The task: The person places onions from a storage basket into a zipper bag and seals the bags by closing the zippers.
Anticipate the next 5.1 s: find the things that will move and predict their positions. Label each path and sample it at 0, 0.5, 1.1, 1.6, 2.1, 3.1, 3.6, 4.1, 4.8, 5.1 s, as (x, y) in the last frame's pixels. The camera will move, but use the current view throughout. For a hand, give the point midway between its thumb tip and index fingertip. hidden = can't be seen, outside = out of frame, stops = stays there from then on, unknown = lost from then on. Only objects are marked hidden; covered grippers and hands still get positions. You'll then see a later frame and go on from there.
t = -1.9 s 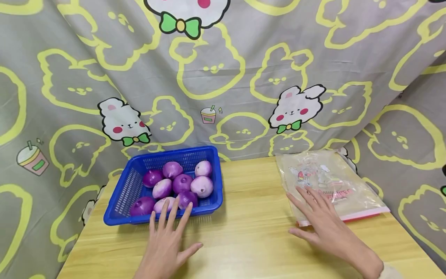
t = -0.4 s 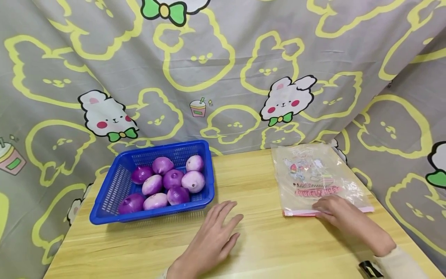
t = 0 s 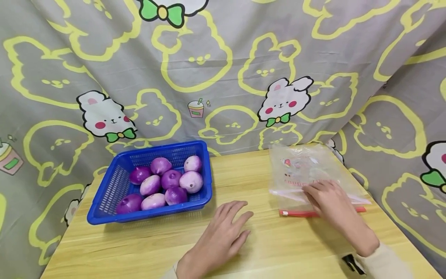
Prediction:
clear bag with pale pink zipper: (312, 172) (279, 172) (260, 180) (252, 181) (262, 187) (262, 196) (253, 219) (255, 203) (249, 186) (249, 189)
left hand: (252, 224) (244, 194) (230, 193) (223, 190) (228, 194) (219, 197) (225, 187) (235, 179) (220, 181) (222, 179)
right hand: (305, 194) (268, 186) (254, 193) (274, 180) (240, 228) (254, 223) (263, 207) (282, 192) (275, 169) (262, 173)

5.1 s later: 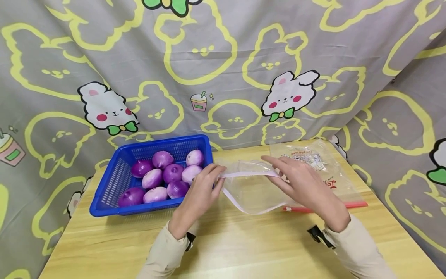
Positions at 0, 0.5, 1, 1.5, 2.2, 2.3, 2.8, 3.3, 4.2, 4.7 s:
clear bag with pale pink zipper: (252, 184) (248, 175) (247, 172) (245, 169) (244, 168) (244, 167) (245, 168) (245, 169) (246, 170) (250, 170)
purple onion: (178, 190) (178, 190) (178, 190) (178, 190) (179, 187) (179, 187) (181, 188) (182, 187) (190, 182) (217, 180)
left hand: (225, 174) (225, 176) (226, 182) (220, 187) (185, 185) (184, 186) (182, 185) (185, 184) (193, 178) (220, 183)

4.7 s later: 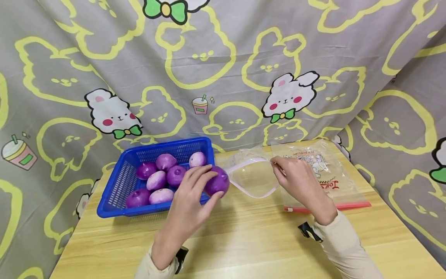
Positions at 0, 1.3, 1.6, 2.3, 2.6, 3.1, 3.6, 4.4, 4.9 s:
purple onion: (216, 181) (252, 185) (255, 180) (249, 173) stops
left hand: (219, 184) (261, 194) (261, 195) (261, 204) (255, 200) (232, 191) (217, 182) (201, 175) (197, 178)

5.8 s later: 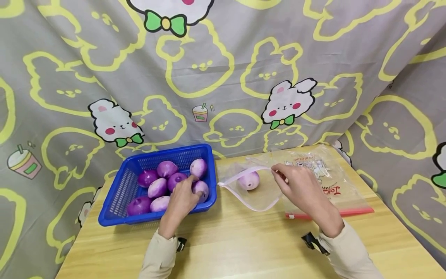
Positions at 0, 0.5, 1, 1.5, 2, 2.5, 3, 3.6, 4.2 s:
pale purple onion: (199, 191) (198, 187) (199, 184) (204, 183) (214, 186) (243, 192) (259, 200) (257, 194) (258, 195)
left hand: (199, 187) (198, 183) (200, 180) (205, 180) (216, 186) (246, 195) (261, 204) (261, 210) (248, 198)

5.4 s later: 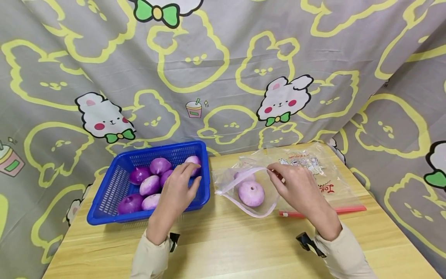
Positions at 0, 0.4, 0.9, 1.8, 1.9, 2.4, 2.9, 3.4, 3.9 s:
dark purple onion: (168, 179) (170, 179) (173, 179) (177, 186) (177, 185) (178, 179) (184, 173) (195, 171) (225, 187)
left hand: (200, 173) (188, 170) (178, 175) (178, 185) (179, 184) (179, 178) (186, 173) (196, 174) (228, 193)

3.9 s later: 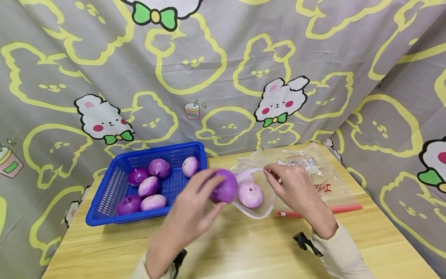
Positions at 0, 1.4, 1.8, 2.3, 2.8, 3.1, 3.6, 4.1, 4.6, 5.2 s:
clear bag with pale pink zipper: (247, 187) (246, 186) (247, 184) (251, 181) (251, 176) (242, 181) (239, 183) (238, 182) (243, 194) (237, 188)
purple onion: (245, 181) (245, 181) (245, 181) (246, 180) (241, 205) (237, 207) (233, 203) (231, 206) (233, 220) (229, 215)
pale purple onion: (250, 195) (250, 195) (250, 195) (254, 189) (254, 194) (255, 186) (257, 193) (253, 196) (253, 209) (253, 206)
dark purple onion: (222, 186) (257, 204) (257, 204) (263, 196) (264, 171) (251, 194) (244, 183) (236, 184) (238, 199) (240, 198)
left hand: (226, 193) (229, 207) (222, 194) (226, 186) (217, 171) (208, 172) (191, 160) (188, 161) (206, 170) (216, 199)
right hand: (265, 174) (266, 173) (269, 167) (272, 153) (271, 138) (268, 144) (283, 150) (283, 149) (219, 170) (242, 149)

